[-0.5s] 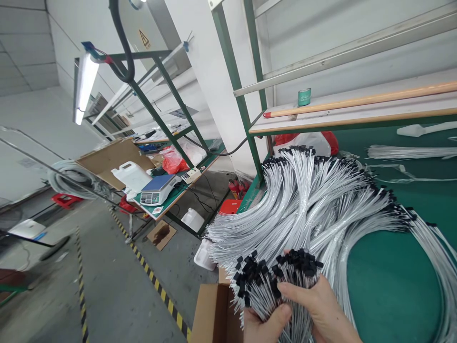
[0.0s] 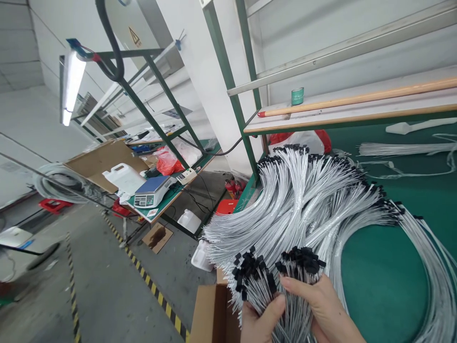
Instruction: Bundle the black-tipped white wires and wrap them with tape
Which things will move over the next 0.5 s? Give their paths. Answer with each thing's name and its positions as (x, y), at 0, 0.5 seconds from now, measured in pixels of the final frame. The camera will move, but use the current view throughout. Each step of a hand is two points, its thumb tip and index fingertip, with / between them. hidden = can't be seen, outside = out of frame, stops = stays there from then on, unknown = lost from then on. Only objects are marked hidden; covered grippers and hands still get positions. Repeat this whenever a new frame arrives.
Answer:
bundle of black-tipped white wires: (280, 290) (289, 280)
left hand: (280, 294)/(275, 275) (292, 300)/(287, 271)
right hand: (283, 274)/(281, 260) (294, 260)/(298, 265)

